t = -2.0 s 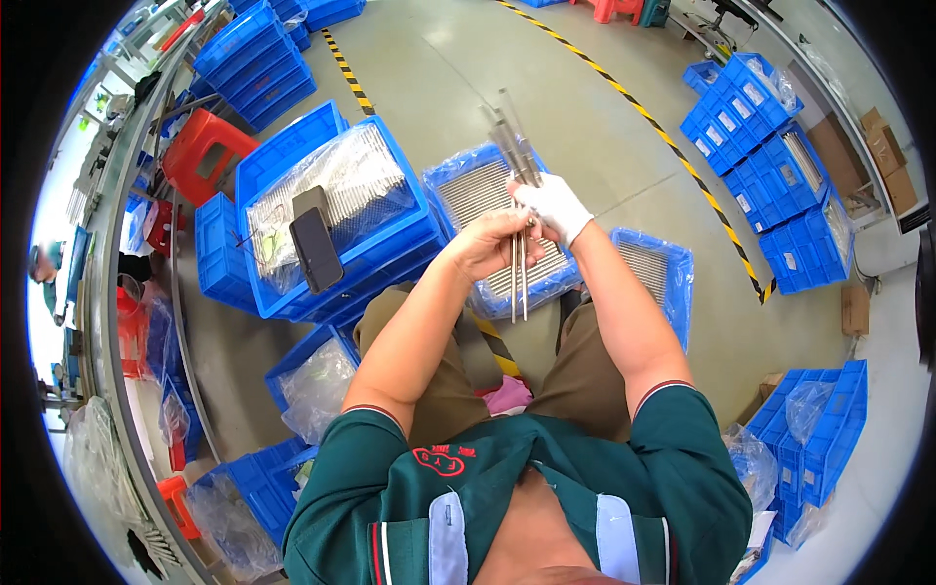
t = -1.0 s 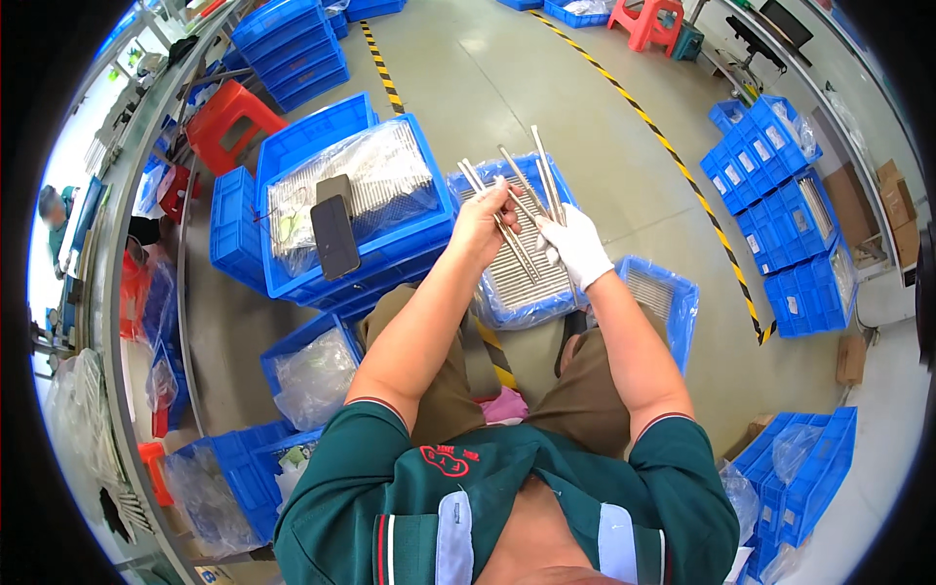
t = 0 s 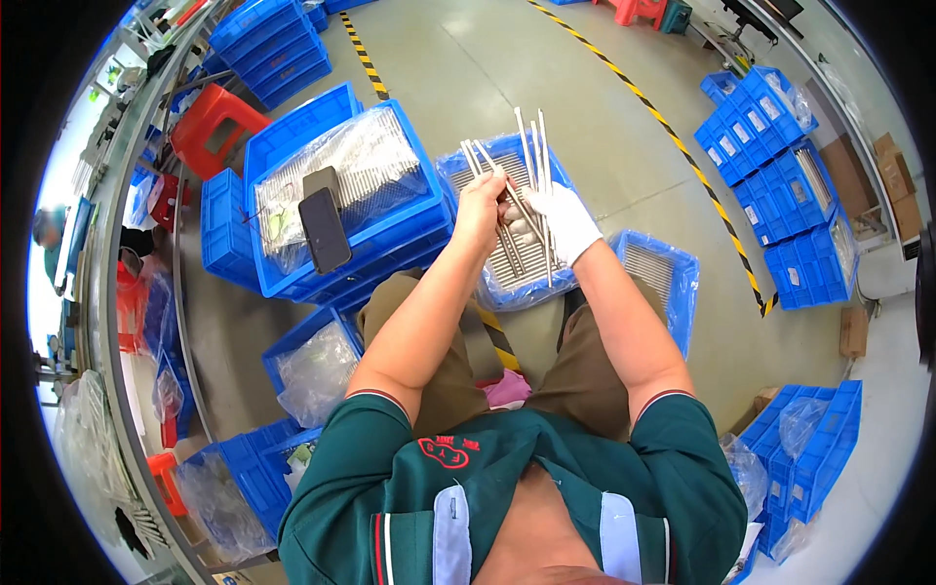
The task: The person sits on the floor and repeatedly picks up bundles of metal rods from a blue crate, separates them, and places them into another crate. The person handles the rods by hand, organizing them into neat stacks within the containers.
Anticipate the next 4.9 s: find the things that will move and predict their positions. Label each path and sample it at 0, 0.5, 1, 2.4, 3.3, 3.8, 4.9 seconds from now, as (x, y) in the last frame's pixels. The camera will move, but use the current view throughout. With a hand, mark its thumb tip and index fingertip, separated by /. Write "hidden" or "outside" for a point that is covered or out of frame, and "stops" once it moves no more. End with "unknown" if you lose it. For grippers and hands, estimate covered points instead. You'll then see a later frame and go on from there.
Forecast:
left hand: (501, 173)/(511, 186) (510, 177)/(524, 183) (505, 179)/(520, 188) (529, 198)/(539, 220) (466, 156)/(481, 164) (469, 152)/(489, 159) (506, 176)/(513, 188)
right hand: (526, 188)/(513, 190) (533, 202)/(529, 199) (529, 198)/(524, 198) (531, 166)/(535, 184) (536, 199)/(533, 202) (532, 206)/(529, 205) (528, 199)/(530, 190)

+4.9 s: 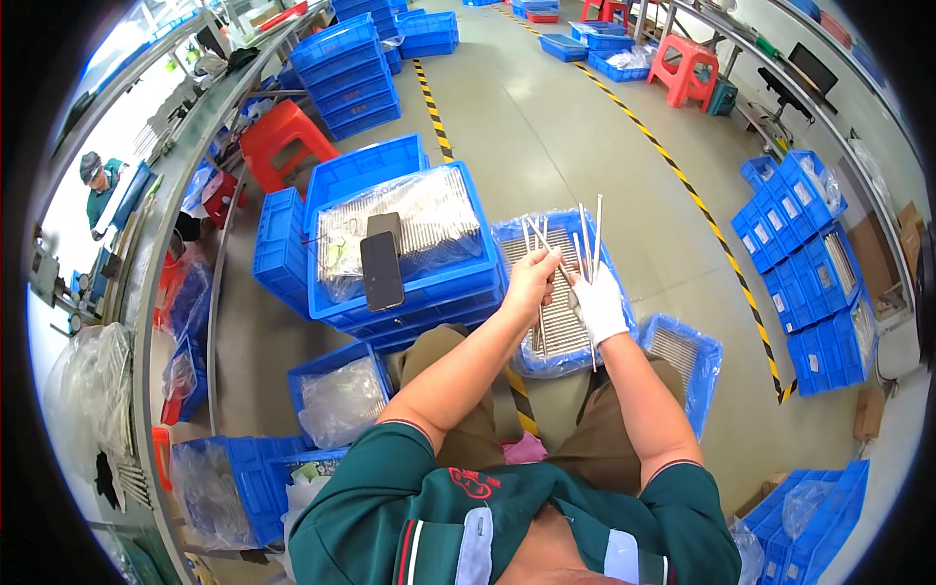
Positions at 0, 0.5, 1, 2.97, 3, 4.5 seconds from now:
bundle of thin metal rods: (563, 271) (570, 273) (594, 291) (554, 276) (554, 276) (567, 295)
left hand: (556, 252)/(561, 264) (569, 262)/(575, 275) (601, 304)/(594, 318) (542, 243)/(552, 254) (546, 243)/(556, 254) (565, 267)/(576, 287)
right hand: (572, 275)/(574, 268) (575, 267)/(575, 266) (611, 236)/(610, 246) (576, 283)/(576, 285) (577, 284)/(579, 286) (573, 258)/(576, 267)

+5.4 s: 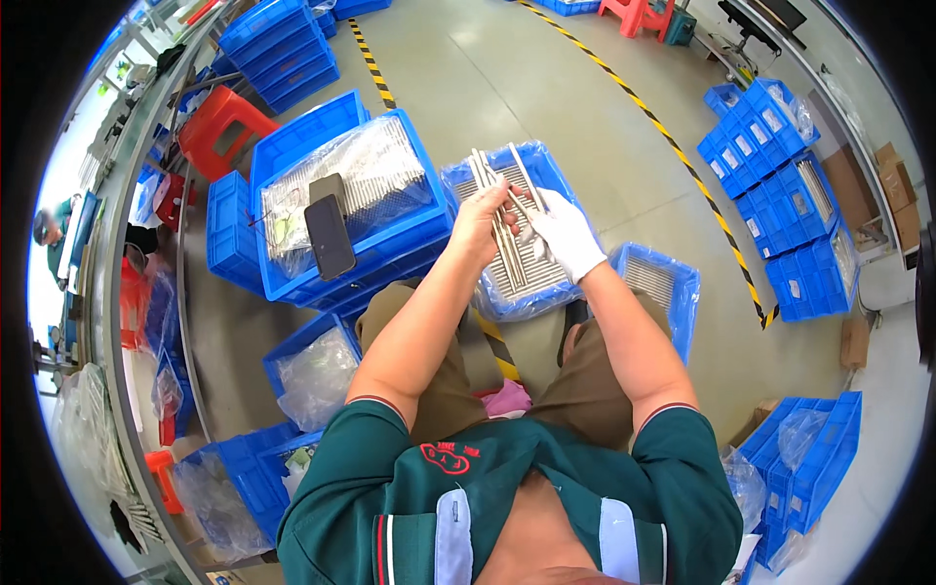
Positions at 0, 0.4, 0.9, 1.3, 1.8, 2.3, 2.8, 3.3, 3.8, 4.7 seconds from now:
bundle of thin metal rods: (505, 218) (517, 226) (523, 243) (534, 247) (523, 244) (514, 233) (464, 204) (501, 219) (512, 224) (519, 245)
left hand: (501, 181)/(516, 193) (525, 196)/(536, 209) (539, 216)/(545, 232) (547, 222)/(549, 240) (521, 206)/(531, 227) (516, 195)/(527, 211) (441, 159)/(461, 167) (496, 174)/(513, 184) (515, 189)/(527, 198) (539, 214)/(542, 229)
right hand: (529, 213)/(523, 202) (534, 207)/(534, 194) (537, 183)/(538, 201) (557, 168)/(557, 186) (585, 157)/(583, 177) (535, 184)/(540, 198) (535, 228)/(517, 211) (532, 210)/(528, 185) (527, 203)/(525, 186) (536, 183)/(541, 197)

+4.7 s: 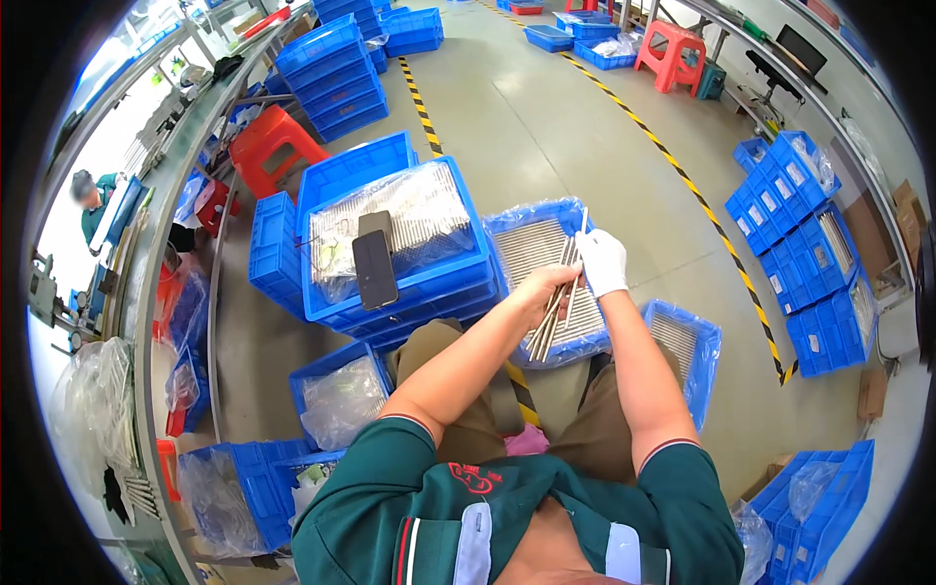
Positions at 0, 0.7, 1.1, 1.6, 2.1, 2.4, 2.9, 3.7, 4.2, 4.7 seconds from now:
bundle of thin metal rods: (557, 295) (557, 282) (554, 274) (594, 257) (584, 260) (551, 247) (530, 238) (532, 235) hidden hidden
small metal ring gauge: hidden hidden hidden hidden (610, 348) (592, 335) (577, 328) (572, 330) hidden hidden
left hand: (578, 267)/(580, 282) (561, 247)/(569, 258) (551, 238)/(566, 256) (611, 281)/(612, 291) (615, 363)/(610, 347) (598, 347)/(591, 332) (579, 340)/(575, 323) (575, 341)/(571, 326) (594, 337)/(588, 330) (594, 305)/(589, 309)
right hand: (577, 238)/(581, 251) (577, 245)/(579, 256) (574, 245)/(565, 251) (591, 296)/(601, 313) (602, 277)/(609, 271) (576, 252)/(577, 250) (544, 250)/(543, 230) (533, 232)/(534, 232) (624, 266)/(625, 265) (683, 436)/(683, 436)

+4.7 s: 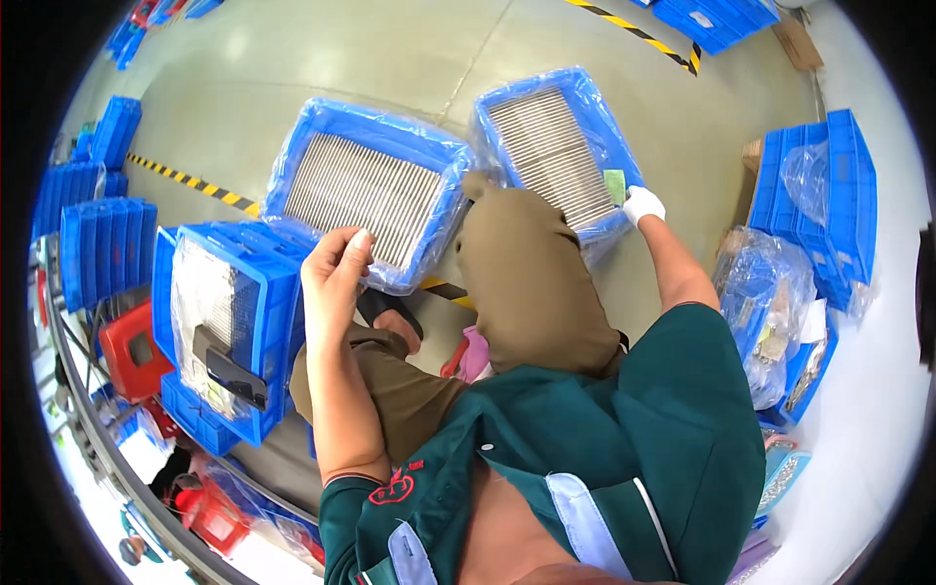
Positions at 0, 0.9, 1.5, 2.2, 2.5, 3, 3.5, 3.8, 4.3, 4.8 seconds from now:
bundle of thin metal rods: hidden (537, 141) (548, 172) (530, 134) (517, 107) (475, 35) (283, 214) (280, 213) (273, 190) (279, 147)
left hand: (365, 236)/(370, 237) (357, 228)/(363, 234) (353, 236)/(358, 237) (333, 237)/(334, 237) (314, 231)/(321, 230) (259, 227)/(285, 227) (208, 268)/(228, 252) (213, 256)/(233, 242) (250, 228)/(272, 219) (290, 218)/(314, 222)
right hand: (626, 200)/(627, 197) (564, 147)/(559, 141) (565, 188)/(565, 185) (585, 172)/(587, 171) (593, 190)/(603, 193) (490, 61)/(501, 69) (320, 231)/(332, 227) (318, 227)/(327, 223) (311, 209)/(320, 204) (300, 171)/(312, 170)

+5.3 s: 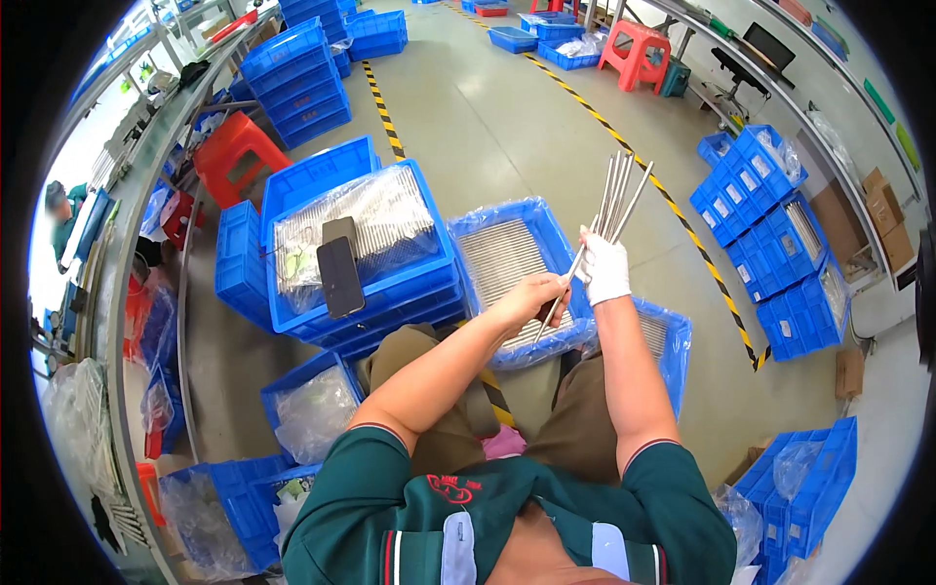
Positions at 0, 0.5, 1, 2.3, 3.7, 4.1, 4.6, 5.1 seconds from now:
bundle of thin metal rods: (608, 219) (622, 221) (536, 227) (547, 231) (589, 231) (537, 244) (518, 249) (521, 246)
left hand: (566, 280)/(565, 297) (536, 254)/(545, 272) (526, 245)/(528, 263) (532, 242)/(535, 258) (541, 265)/(550, 288) (536, 262)/(544, 278) (470, 210)/(486, 219) (470, 209)/(490, 217)
right hand: (582, 227)/(589, 237) (602, 225)/(600, 232) (551, 249)/(555, 247) (547, 252)/(555, 253) (585, 223)/(583, 233) (539, 244)/(544, 253) (544, 267)/(543, 270) (542, 270)/(541, 275)

